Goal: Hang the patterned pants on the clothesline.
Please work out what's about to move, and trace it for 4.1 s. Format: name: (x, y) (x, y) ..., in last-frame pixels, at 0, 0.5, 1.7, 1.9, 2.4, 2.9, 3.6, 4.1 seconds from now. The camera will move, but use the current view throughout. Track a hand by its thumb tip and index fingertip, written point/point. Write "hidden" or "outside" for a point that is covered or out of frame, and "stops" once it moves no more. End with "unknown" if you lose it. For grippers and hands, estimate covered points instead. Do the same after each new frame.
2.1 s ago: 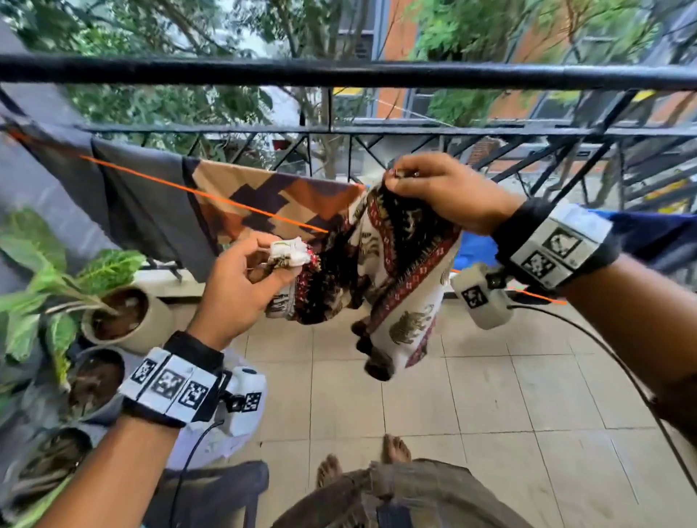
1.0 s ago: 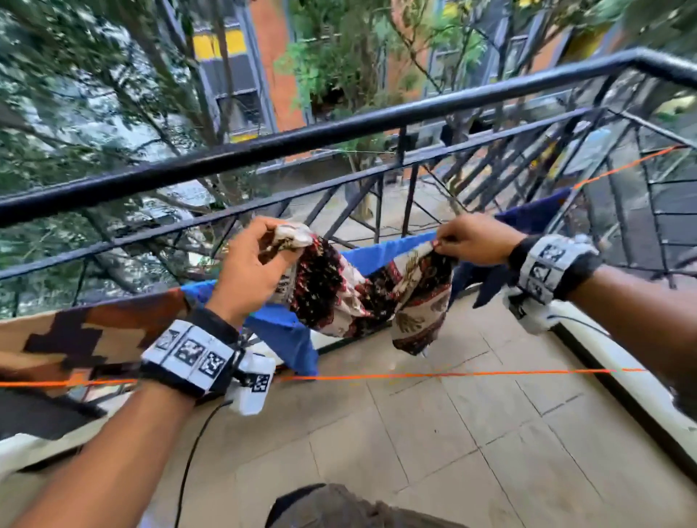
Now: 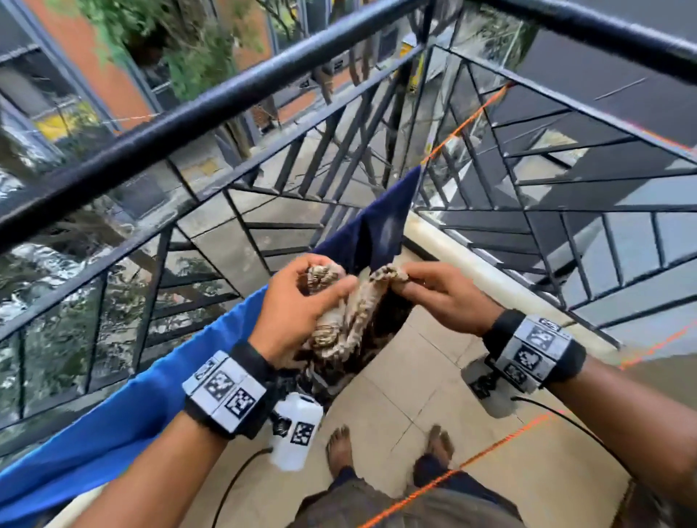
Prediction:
elephant-patterned pants: (351, 321) (483, 261) (516, 22) (475, 26) (437, 125) (460, 150) (442, 163) (459, 150)
left hand: (351, 281)/(335, 272) (421, 259)/(406, 254) outside outside (407, 94)/(398, 90) (433, 148)/(431, 153) (433, 195)/(413, 199) (435, 184)/(442, 188)
right hand: (397, 282)/(383, 282) (546, 194)/(534, 200) outside outside (450, 75)/(444, 74) (453, 101)/(445, 105) (471, 142)/(471, 138) (500, 121)/(498, 125)

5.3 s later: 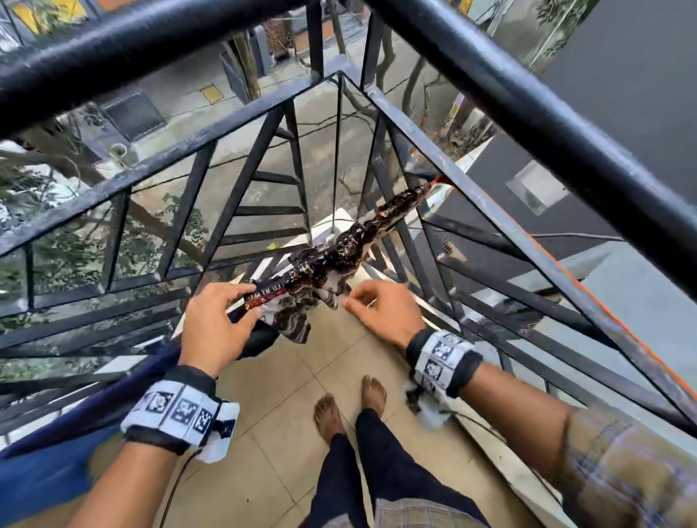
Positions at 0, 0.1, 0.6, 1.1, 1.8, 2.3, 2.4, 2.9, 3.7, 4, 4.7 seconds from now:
elephant-patterned pants: (327, 261) (327, 265) (336, 271) (326, 251) (324, 269) (321, 280) (327, 279) (328, 269) (328, 276) (358, 250) (370, 248)
left hand: (257, 312)/(254, 290) (258, 312)/(253, 292) (253, 301)/(254, 300) (213, 256)/(213, 257) (283, 291)/(282, 286) (273, 298)/(274, 288) (269, 297)/(271, 287) (294, 291)/(287, 274) (253, 293)/(258, 284) (324, 277)/(321, 257) (315, 228)/(317, 230)
right hand: (342, 299)/(349, 299) (327, 314)/(337, 296) (344, 293)/(342, 299) (388, 123)/(390, 137) (324, 269)/(342, 263) (347, 223)/(351, 237) (329, 190)/(340, 200) (333, 241)/(332, 236) (380, 215)/(374, 205) (416, 217)/(424, 211) (435, 128)/(428, 124)

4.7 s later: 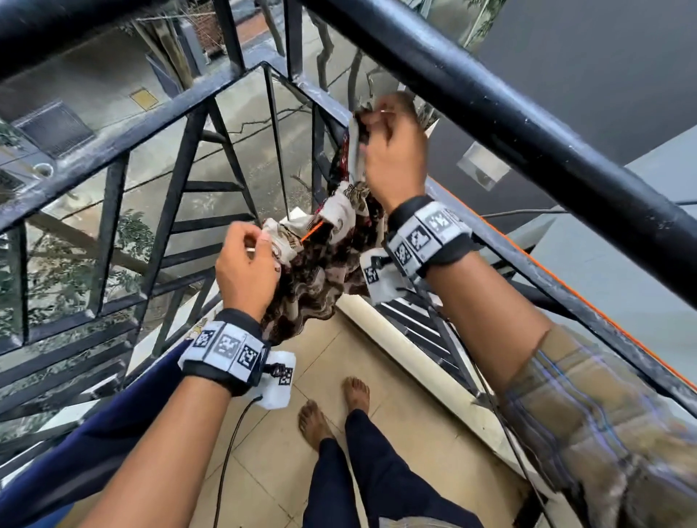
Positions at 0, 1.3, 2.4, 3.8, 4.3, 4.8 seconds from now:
elephant-patterned pants: (325, 250) (314, 249) (327, 253) (281, 291) (281, 290) (296, 278)
left hand: (262, 237)/(264, 238) (242, 246)/(240, 244) (275, 254)/(280, 248) (207, 337)/(207, 325) (224, 334)/(210, 301) (223, 323)/(224, 313)
right hand: (374, 114)/(367, 111) (393, 146)/(377, 145) (385, 192)/(381, 203) (287, 265)/(280, 258) (304, 262)/(283, 242) (327, 226)/(312, 229)

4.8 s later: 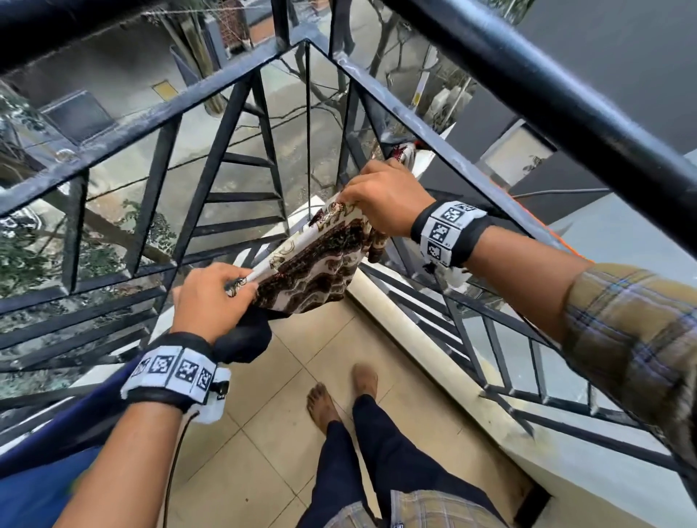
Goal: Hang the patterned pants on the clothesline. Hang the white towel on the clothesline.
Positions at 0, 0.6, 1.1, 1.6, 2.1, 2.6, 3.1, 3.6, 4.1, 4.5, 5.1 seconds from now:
elephant-patterned pants: (321, 250) (323, 267) (323, 267) (323, 267) hidden hidden hidden hidden hidden hidden hidden
left hand: (255, 283)/(255, 275) (230, 366)/(236, 346) outside outside outside outside outside outside outside outside outside
right hand: (357, 199)/(342, 201) (339, 271)/(325, 274) outside outside outside outside outside outside outside outside outside

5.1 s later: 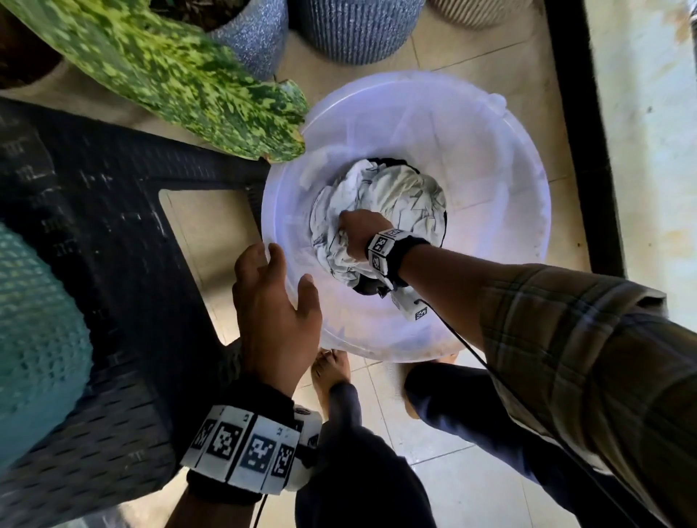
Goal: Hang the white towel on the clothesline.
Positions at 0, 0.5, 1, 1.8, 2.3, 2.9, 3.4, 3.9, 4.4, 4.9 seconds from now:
white towel-like cloth: (379, 207) (380, 218) (653, 327) hidden hidden hidden hidden hidden hidden hidden
left hand: (308, 280)/(277, 249) (342, 309)/(306, 266) unknown
right hand: (350, 242)/(345, 226) (402, 272)/(386, 234) unknown

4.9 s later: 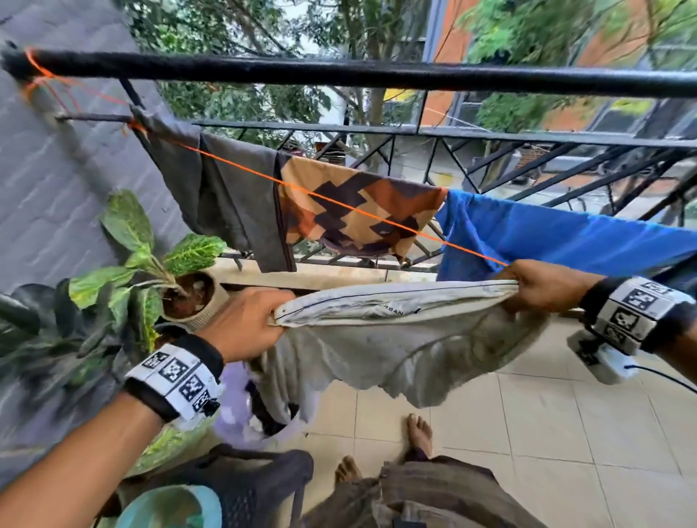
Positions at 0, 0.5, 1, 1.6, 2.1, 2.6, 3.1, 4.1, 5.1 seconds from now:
white towel-like cloth: (392, 340) (511, 328) (601, 198) (517, 306) (511, 294) (497, 300) (551, 302) (478, 311) (477, 310)
left hand: (282, 322)/(291, 318) (415, 335)/(403, 287) (498, 203)/(486, 180) (442, 263)/(440, 252) (444, 257)/(438, 260) (436, 253)/(424, 254) (420, 252)/(420, 257) (412, 261)/(418, 261) (427, 265)/(415, 275)
right hand: (512, 308)/(505, 309) (654, 287)/(636, 288) (620, 65)/(624, 30) (521, 246)/(509, 238) (613, 306)/(635, 322) (593, 339)/(602, 340) outside (528, 320)/(530, 310) (532, 329)/(531, 327)

